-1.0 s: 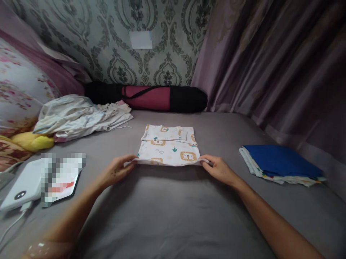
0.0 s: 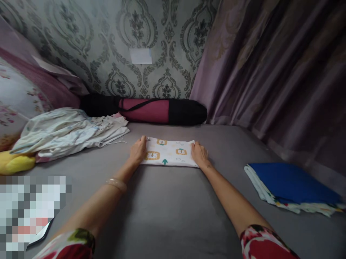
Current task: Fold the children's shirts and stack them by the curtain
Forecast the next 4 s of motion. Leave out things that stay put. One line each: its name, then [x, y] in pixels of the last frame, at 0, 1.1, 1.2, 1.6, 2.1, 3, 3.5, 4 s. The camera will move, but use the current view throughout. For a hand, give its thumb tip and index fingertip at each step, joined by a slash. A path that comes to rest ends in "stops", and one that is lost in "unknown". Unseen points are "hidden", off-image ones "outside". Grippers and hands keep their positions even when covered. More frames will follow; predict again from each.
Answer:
left hand: [145, 142]/[146, 142] [162, 151]/[159, 143] [160, 150]/[156, 143] [157, 149]/[151, 143] [153, 148]/[147, 143] [156, 148]/[150, 143] [160, 149]/[156, 143] [164, 150]/[162, 143]
right hand: [193, 144]/[194, 146] [169, 153]/[169, 145] [172, 152]/[173, 144] [179, 150]/[183, 143] [181, 149]/[187, 143] [183, 149]/[189, 143] [178, 149]/[181, 143] [175, 150]/[177, 142]

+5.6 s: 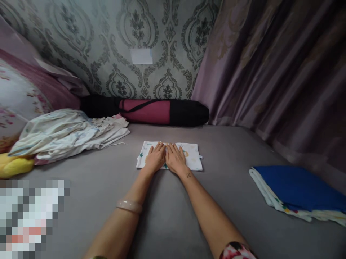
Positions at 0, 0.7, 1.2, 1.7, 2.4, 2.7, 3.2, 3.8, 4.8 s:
white lion-print children's shirt: [169, 156] [169, 156] [169, 156] [169, 156] [169, 156] [169, 156] [170, 155] [172, 151] [167, 172]
left hand: [164, 153]/[166, 147] [164, 151]/[163, 145] [159, 150]/[155, 144] [153, 148]/[148, 145] [151, 146]/[148, 144] unknown
right hand: [167, 153]/[167, 145] [171, 151]/[173, 144] [176, 151]/[180, 144] [183, 150]/[190, 144] [189, 148]/[189, 144] [191, 148]/[189, 144] [192, 148]/[189, 145] [196, 141]/[194, 139] [201, 179]/[192, 178]

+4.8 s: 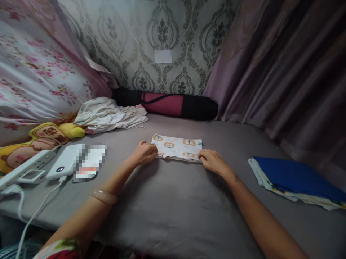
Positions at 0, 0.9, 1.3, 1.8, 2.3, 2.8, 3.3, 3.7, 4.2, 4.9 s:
left hand: [154, 152]/[158, 153] [168, 142]/[163, 138] [164, 140]/[160, 137] [162, 142]/[160, 138] [169, 144]/[167, 140] [176, 146]/[175, 141] [168, 146]/[171, 138] [162, 138]/[163, 132] [171, 146]/[173, 141] [172, 143]/[171, 138]
right hand: [204, 158]/[197, 157] [188, 144]/[191, 140] [193, 143]/[198, 140] [190, 145]/[194, 141] [185, 145]/[188, 140] [182, 146]/[183, 140] [174, 149]/[175, 142] [164, 151]/[165, 142] [175, 146]/[176, 140] [178, 146]/[180, 139]

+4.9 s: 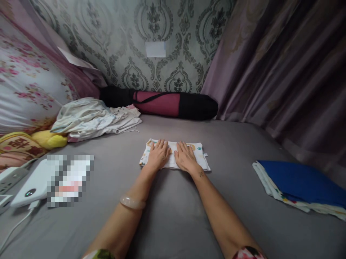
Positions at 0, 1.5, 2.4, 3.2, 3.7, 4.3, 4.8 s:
left hand: [169, 149]/[167, 143] [160, 145]/[158, 141] [172, 153]/[168, 146] [161, 149]/[159, 144] [158, 149]/[155, 143] [148, 149]/[146, 151] [157, 149]/[148, 152]
right hand: [176, 151]/[178, 143] [189, 148]/[192, 142] [177, 153]/[179, 146] [183, 151]/[185, 144] [190, 153]/[191, 146] [204, 152]/[202, 153] [198, 157]/[199, 154]

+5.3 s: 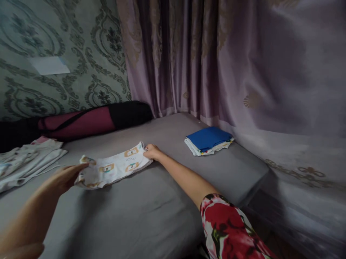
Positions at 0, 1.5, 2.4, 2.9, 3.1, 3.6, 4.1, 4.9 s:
white lion-print children's shirt: [115, 168] [210, 135] [203, 140] stops
right hand: [146, 156]/[144, 151] [227, 124]/[224, 121] [216, 129]/[218, 130] [214, 130]/[216, 129] [210, 130]/[212, 128] [195, 137]/[199, 133] [189, 141]/[188, 135] [178, 145]/[176, 138]

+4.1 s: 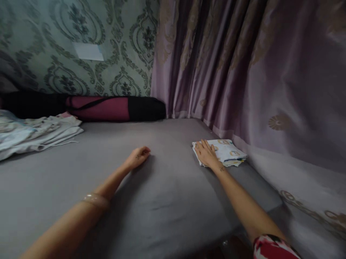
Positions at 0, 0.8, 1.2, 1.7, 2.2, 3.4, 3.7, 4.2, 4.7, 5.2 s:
white children's garment with faint pastel print: [16, 135] [16, 135] [16, 135] [16, 135] [16, 135] [16, 135] hidden outside [100, 140] [135, 130]
left hand: [149, 154]/[150, 153] [74, 154]/[73, 153] [73, 154]/[72, 153] [53, 149]/[53, 154] outside unknown
right hand: [197, 149]/[198, 143] [185, 151]/[184, 143] [127, 163]/[127, 156] [107, 172]/[107, 164] [107, 172]/[107, 164] [107, 172]/[107, 164] [108, 172]/[107, 164] [107, 172]/[107, 164] [109, 160]/[115, 150] [134, 141]/[137, 140]

